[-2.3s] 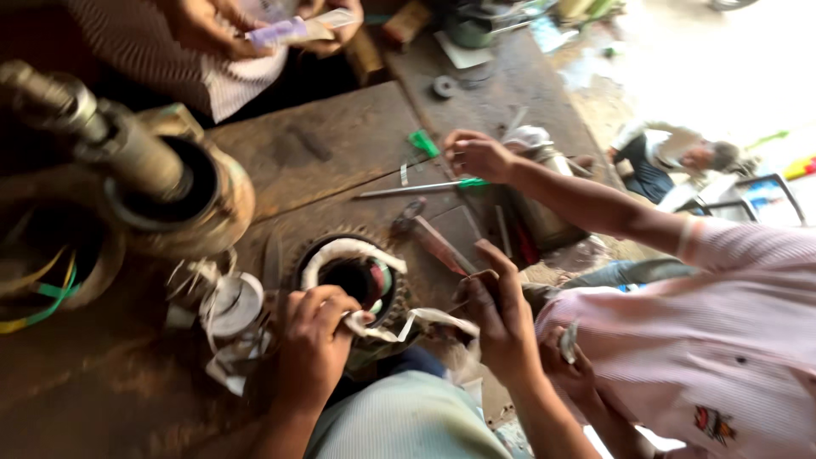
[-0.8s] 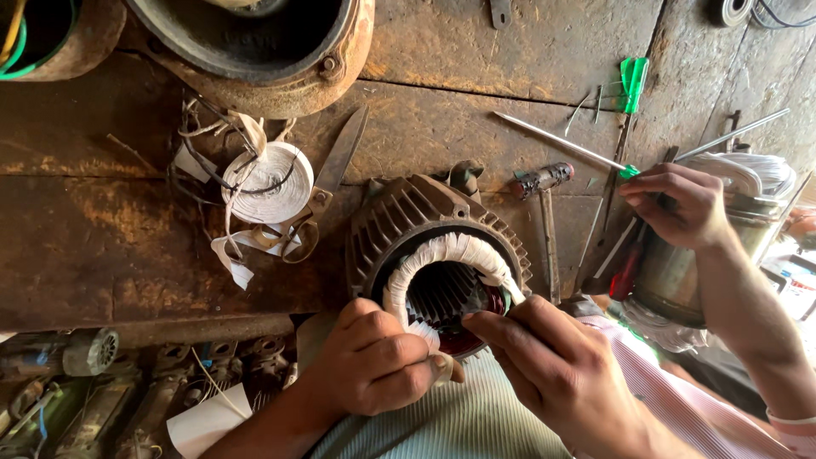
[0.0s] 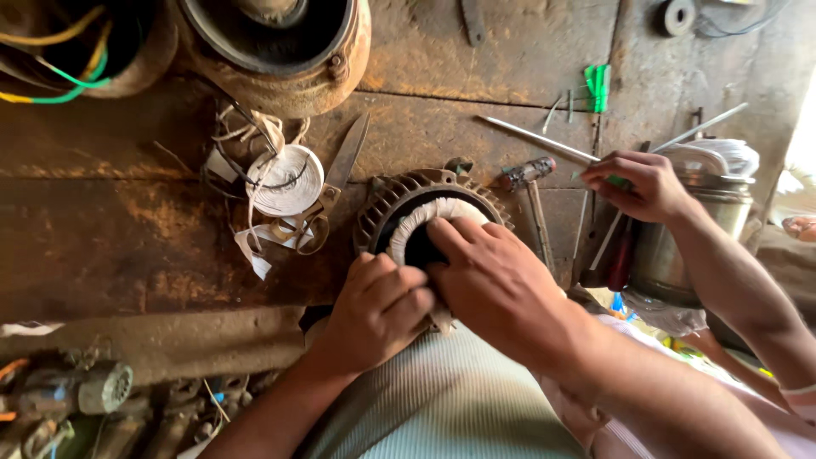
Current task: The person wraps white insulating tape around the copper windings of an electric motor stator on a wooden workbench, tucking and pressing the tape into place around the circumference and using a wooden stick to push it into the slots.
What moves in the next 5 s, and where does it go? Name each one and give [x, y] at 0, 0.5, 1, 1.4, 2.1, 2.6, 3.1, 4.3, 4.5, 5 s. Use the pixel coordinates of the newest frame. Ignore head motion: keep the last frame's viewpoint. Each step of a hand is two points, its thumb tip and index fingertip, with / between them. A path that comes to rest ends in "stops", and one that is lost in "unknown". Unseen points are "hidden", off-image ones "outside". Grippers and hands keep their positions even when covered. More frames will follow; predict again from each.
finned electric motor stator: [433, 242] [438, 256] [436, 264] [430, 263] [450, 258] [457, 247] stops
white insulating tape strip: [440, 319] [455, 337] [520, 458] [448, 364] [489, 394] [554, 443] [545, 411] [506, 403] [506, 395] [503, 327]
left hand: [435, 318]/[427, 301] [451, 327]/[440, 317] [464, 340]/[440, 330] [444, 357]/[438, 322] [481, 351]/[465, 340] [540, 420]/[549, 423] [531, 424]/[547, 408] [466, 361]/[475, 357] [464, 357]/[473, 352] [463, 306]/[478, 290]
right hand: [577, 177]/[568, 170] [572, 220]/[558, 205] [560, 266]/[543, 256] [446, 393]/[455, 347] outside/[493, 457] outside [521, 371]/[516, 361] [491, 358]/[493, 351] [496, 348]/[504, 344] [508, 307]/[514, 295]

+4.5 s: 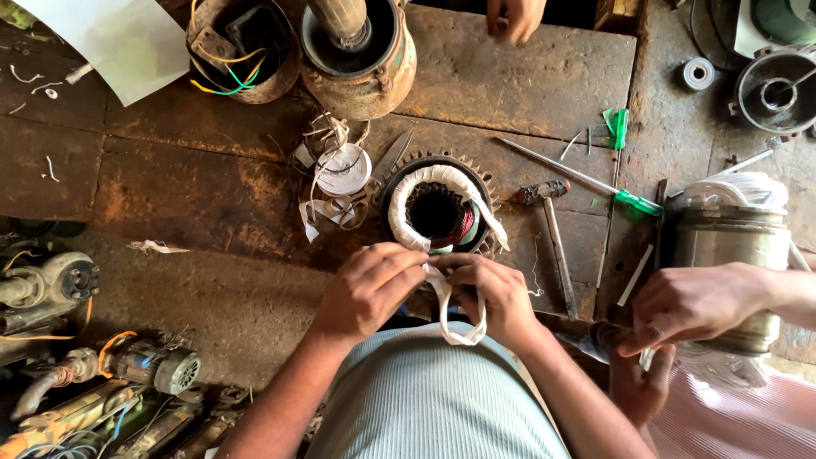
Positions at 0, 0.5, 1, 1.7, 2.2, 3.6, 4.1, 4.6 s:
finned electric motor stator: [436, 212] [436, 212] [434, 206] [428, 206] [428, 198] [433, 185] [425, 187] [435, 195]
white insulating tape strip: [453, 329] [455, 260] [526, 325] [564, 248] [468, 234] [443, 207] [534, 153] [480, 186]
thin threading stick: hidden hidden hidden hidden [509, 184] [458, 185] hidden hidden
left hand: [416, 280]/[422, 272] [423, 238]/[432, 219] [438, 231]/[423, 233] [446, 232]/[419, 227] [423, 222]/[425, 208] [425, 209]/[420, 208] [428, 222]/[421, 206] [449, 199]/[429, 202]
right hand: [455, 292]/[457, 281] [461, 243]/[464, 228] [679, 380]/[663, 349] [684, 409]/[678, 376] [525, 212]/[527, 198] [467, 206]/[445, 182] [442, 210]/[439, 202] [489, 286]/[495, 256]

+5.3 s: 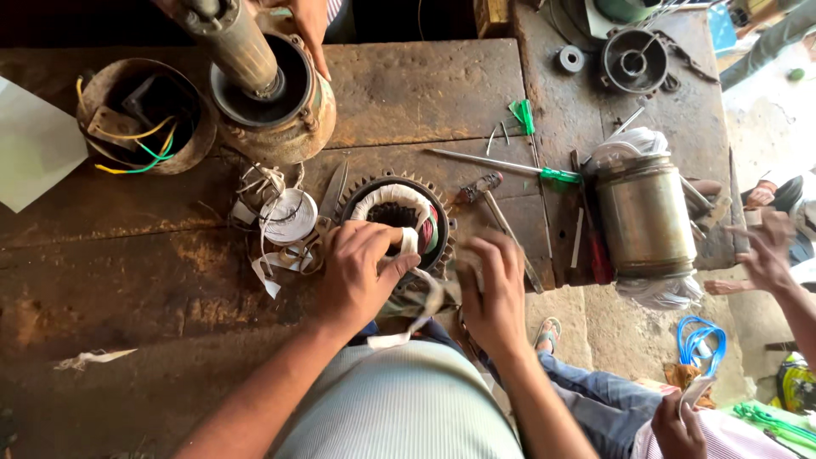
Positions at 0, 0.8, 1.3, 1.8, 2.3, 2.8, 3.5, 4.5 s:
finned electric motor stator: [396, 229] [407, 216] [411, 211] stops
white insulating tape strip: [427, 306] [434, 283] [504, 236] [518, 262] [498, 259] [445, 257] [433, 258] [436, 270]
small metal-handled hammer: [497, 217] [497, 217] [497, 217] [497, 217] [509, 202] [586, 220] [589, 233] [507, 172]
left hand: [417, 260]/[404, 241] [434, 243]/[421, 228] [453, 244]/[432, 245] [476, 238]/[446, 226] [419, 276]/[446, 283] [418, 257]/[440, 271] [416, 255]/[432, 277] [430, 273]/[435, 288]
right hand: [456, 260]/[461, 238] [441, 285]/[459, 283] [554, 232]/[552, 254] [551, 321]/[556, 306] [510, 210]/[510, 220] [543, 225]/[521, 186] [516, 236]/[493, 215] [476, 201]/[467, 195]

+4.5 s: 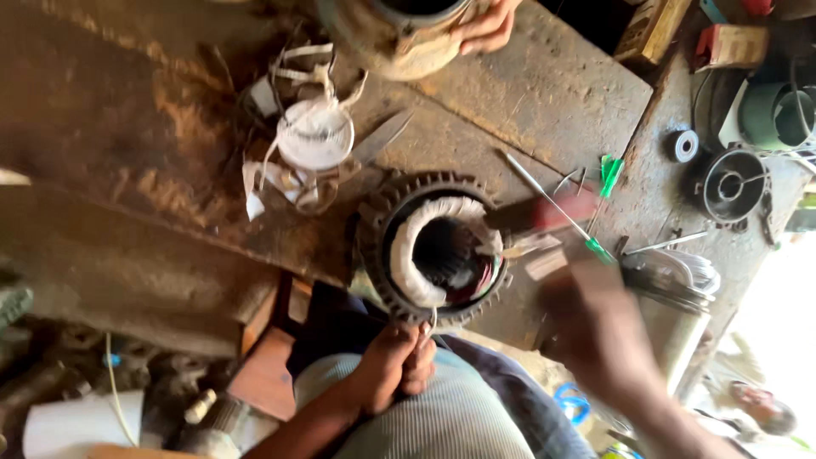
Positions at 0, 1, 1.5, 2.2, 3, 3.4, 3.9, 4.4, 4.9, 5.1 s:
finned electric motor stator: [436, 250] [448, 253] [432, 266] stops
white insulating tape strip: [432, 321] [436, 337] [411, 360] [407, 341] [420, 383] [398, 428] [402, 432] [398, 402] [389, 402] [385, 409]
small metal-handled hammer: [548, 236] [526, 234] stops
left hand: [424, 322]/[419, 339] [424, 317]/[428, 351] [416, 322]/[407, 362] [396, 420]/[390, 406] [404, 362]/[443, 342] [371, 439]/[405, 429] [380, 458]/[406, 445] [392, 350]/[408, 346] [380, 355]/[395, 347] [371, 352]/[392, 349]
right hand: [531, 291]/[522, 274] [511, 224]/[467, 200] [597, 327]/[627, 282] [426, 356]/[414, 349] [451, 387]/[430, 381] outside [397, 400]/[408, 371] [397, 373]/[413, 363] [390, 370]/[406, 357] [389, 373]/[408, 368]

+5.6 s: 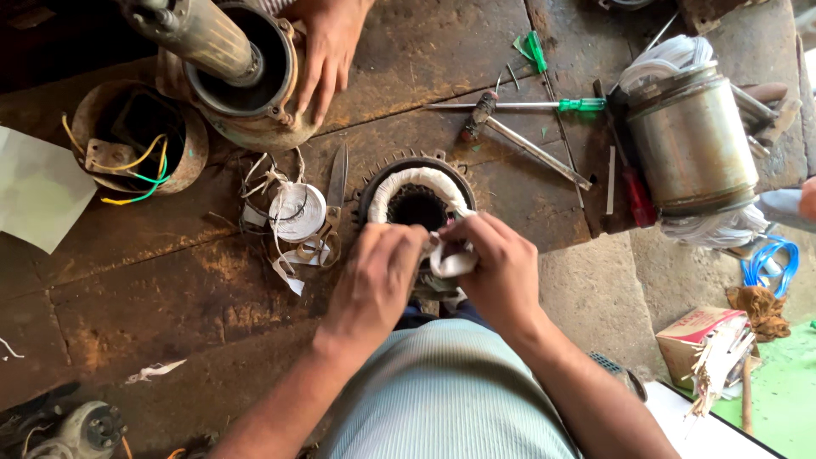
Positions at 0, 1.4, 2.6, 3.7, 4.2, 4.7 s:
white insulating tape strip: [446, 259] [475, 292] [437, 266] [439, 303] [462, 271] [482, 304]
left hand: [409, 255]/[418, 237] [425, 250]/[425, 247] [426, 248]/[420, 234] [432, 232]/[414, 217] [444, 227]/[433, 209] [449, 227]/[439, 209]
right hand: [453, 254]/[450, 237] [580, 235]/[576, 220] [462, 288]/[417, 254] [480, 369]/[484, 352] [460, 300]/[484, 276] [504, 369]/[500, 356]

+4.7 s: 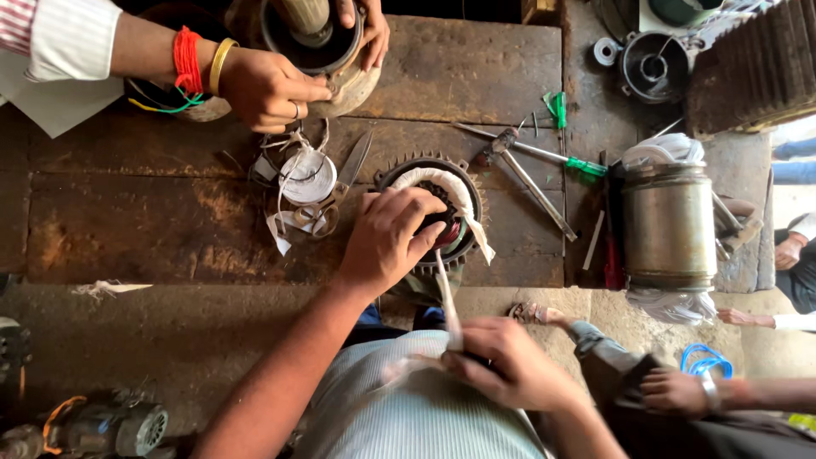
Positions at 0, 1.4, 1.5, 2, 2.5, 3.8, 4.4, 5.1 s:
finned electric motor stator: [426, 214] [434, 199] [434, 199] [434, 199] [434, 199] [440, 201] [431, 195] [428, 193]
white insulating tape strip: [449, 309] [510, 310] [499, 296] [469, 285] [469, 251] [564, 241] [479, 221] [451, 219]
thin threading stick: hidden hidden hidden [444, 359] [444, 359] [659, 106] [548, 148] [456, 183]
left hand: [442, 228]/[438, 208] [481, 292]/[485, 272] [480, 294]/[481, 275] [437, 261]/[444, 244] [439, 243]/[441, 223] [461, 226]/[456, 227] [433, 222]/[443, 215] [435, 218]/[429, 219]
right hand: [452, 372]/[451, 361] [517, 323]/[495, 283] [496, 308]/[488, 269] [473, 270]/[460, 256] [474, 224]/[475, 215] [697, 157]/[681, 136] [479, 188]/[479, 173] [491, 180]/[468, 160]

